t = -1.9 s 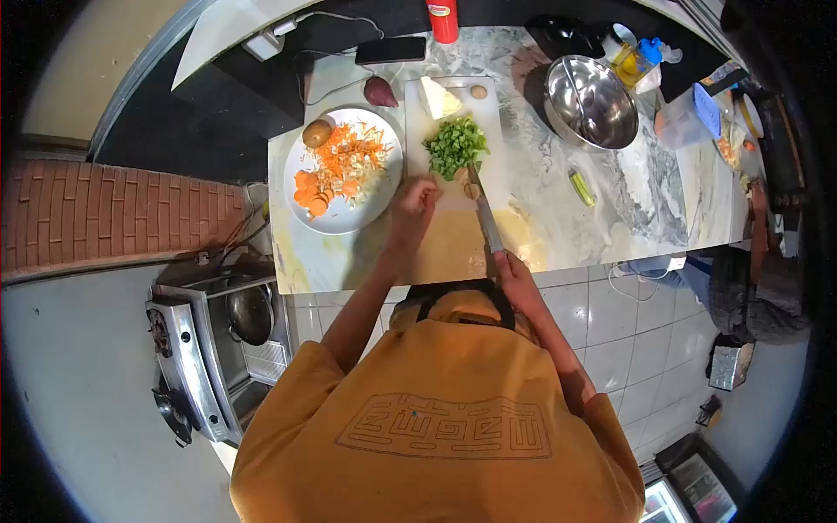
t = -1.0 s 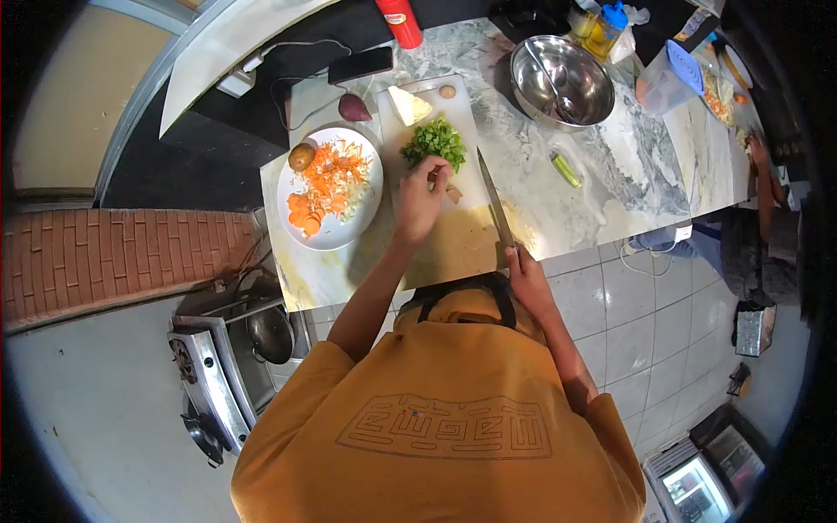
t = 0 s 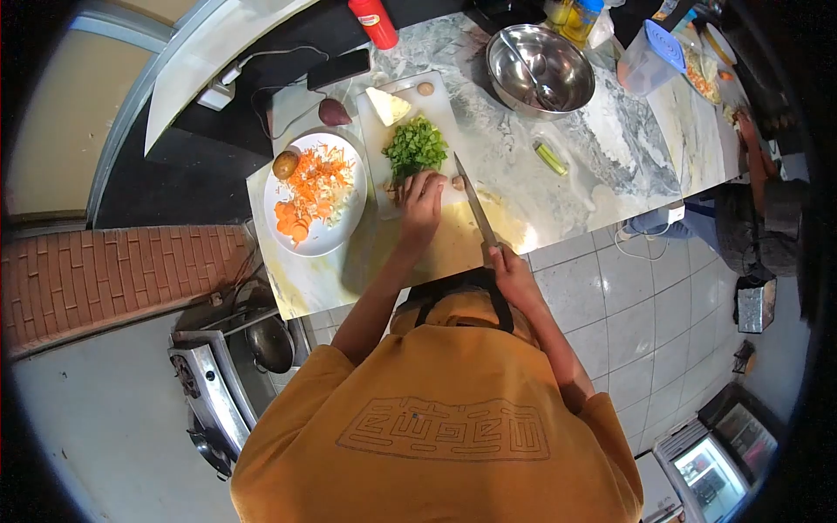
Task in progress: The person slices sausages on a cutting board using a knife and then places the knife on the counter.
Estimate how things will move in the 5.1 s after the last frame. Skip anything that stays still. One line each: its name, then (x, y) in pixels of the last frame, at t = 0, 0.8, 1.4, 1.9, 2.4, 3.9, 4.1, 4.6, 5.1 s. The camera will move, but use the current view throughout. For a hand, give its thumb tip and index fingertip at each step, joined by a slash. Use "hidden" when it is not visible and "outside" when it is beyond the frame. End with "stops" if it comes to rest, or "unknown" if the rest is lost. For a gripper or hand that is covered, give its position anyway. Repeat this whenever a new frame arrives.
right hand: (493, 248)/(495, 253) (493, 249)/(496, 250) (492, 249)/(495, 254) (487, 249)/(489, 253) (480, 250)/(482, 262) (479, 246)/(484, 247) (478, 244)/(483, 250) (470, 245)/(470, 254) (472, 245)/(485, 248)

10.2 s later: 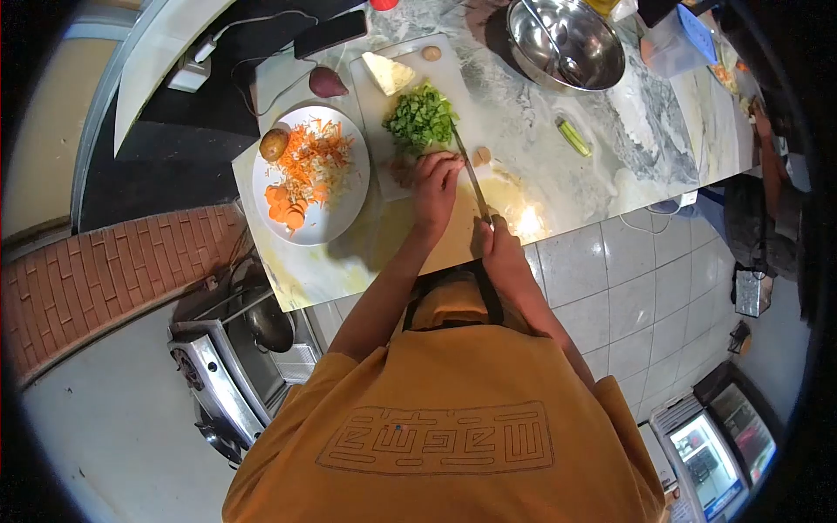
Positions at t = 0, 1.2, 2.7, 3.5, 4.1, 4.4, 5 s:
long kitchen knife: (475, 182) (475, 181) (476, 186) (502, 182) (478, 197) (493, 186) (514, 192)
round tan sausage chunk: (430, 54) (430, 54) (430, 54) (430, 54) (430, 54) (430, 54) (454, 114)
small tan sausage piece: (464, 158) (465, 158) (465, 158) (471, 156) (444, 179) stops
left hand: (460, 168)/(460, 165) (457, 165)/(458, 157) (457, 166)/(457, 159) (447, 170)/(449, 160) (419, 175)/(416, 163) (411, 83)/(404, 62) (463, 106)/(471, 84)
right hand: (487, 226)/(493, 225) (490, 226)/(498, 230) (492, 228)/(497, 235) (518, 233)/(520, 235) (503, 241)/(507, 239) (514, 242)/(513, 243) (520, 255)/(510, 270)

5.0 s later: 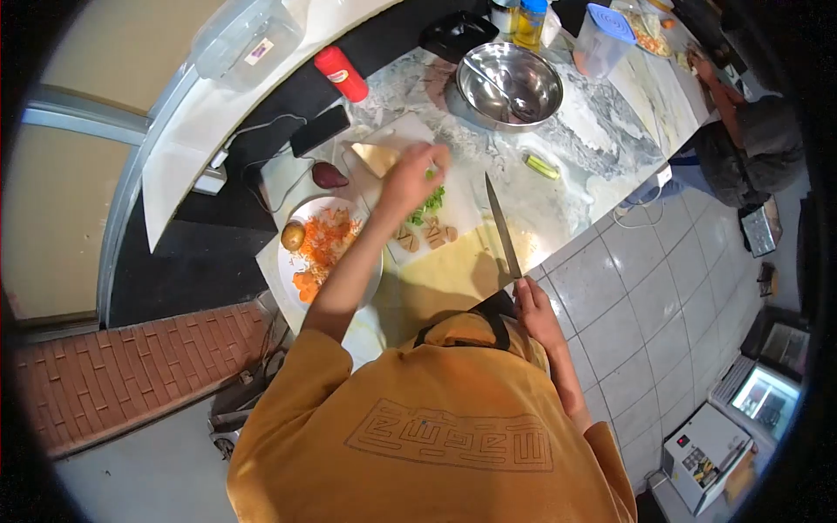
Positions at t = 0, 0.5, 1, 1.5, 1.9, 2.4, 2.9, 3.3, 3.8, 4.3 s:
long kitchen knife: (502, 229) (487, 242) (479, 235) (477, 232) (478, 228) (474, 223) (471, 221) (468, 217) (467, 223) (508, 207)
round tan sausage chunk: (437, 179) (465, 223) (458, 215) (458, 212) (459, 209) (458, 204) (455, 202) (454, 201) (453, 202) (427, 201)
left hand: (442, 170)/(444, 150) (468, 231)/(465, 217) (463, 222)/(457, 209) (462, 219)/(458, 207) (461, 216)/(457, 207) (457, 212)/(452, 203) (454, 209)/(449, 202) (455, 208)/(451, 201) (457, 214)/(452, 198) (416, 208)/(424, 191)
right hand: (522, 279)/(517, 294) (506, 292)/(511, 296) (498, 284)/(504, 290) (497, 282)/(506, 287) (497, 276)/(504, 281) (489, 267)/(497, 273) (483, 264)/(493, 269) (481, 256)/(489, 261) (481, 261)/(485, 268) (517, 250)/(522, 257)

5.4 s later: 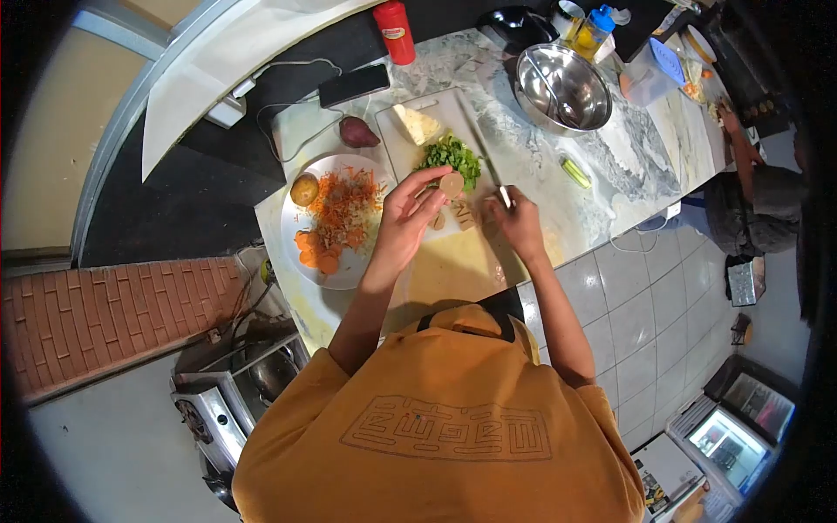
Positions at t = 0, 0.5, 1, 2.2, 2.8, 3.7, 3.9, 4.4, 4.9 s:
long kitchen knife: (485, 154) (521, 189) (512, 207) (498, 213) (499, 208) (502, 215) stops
round tan sausage chunk: (451, 184) (501, 191) (495, 194) (495, 193) (494, 191) stops
left hand: (441, 196)/(447, 168) (506, 199)/(506, 183) (498, 203)/(497, 186) (490, 202)/(489, 189) (491, 198)/(491, 186) (486, 201)/(483, 186) stops
right hand: (494, 203)/(505, 203) (531, 237)/(525, 247) (521, 256)/(522, 264) (505, 258)/(514, 262) (507, 247)/(517, 251) (515, 261)/(520, 269) stops

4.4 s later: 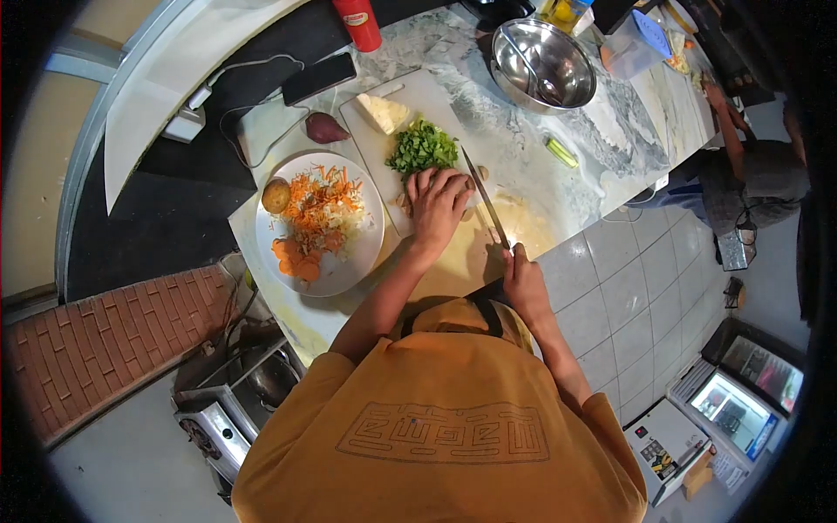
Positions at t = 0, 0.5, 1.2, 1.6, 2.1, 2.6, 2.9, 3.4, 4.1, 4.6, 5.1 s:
left hand: (470, 194)/(465, 179) (470, 193)/(465, 180) (470, 190)/(467, 185) (469, 190)/(464, 183) (470, 191)/(466, 178) (460, 174)/(470, 168) (449, 185)/(454, 178) (473, 192)/(466, 178) stops
right hand: (506, 253)/(515, 257) (504, 255)/(513, 258) (498, 253)/(507, 257) (495, 252)/(507, 252) (506, 253)/(509, 263) (511, 255)/(508, 284) (508, 258)/(506, 283) (508, 258)/(515, 263) (505, 254)/(513, 261) (495, 255)/(507, 256) (499, 245)/(504, 249)

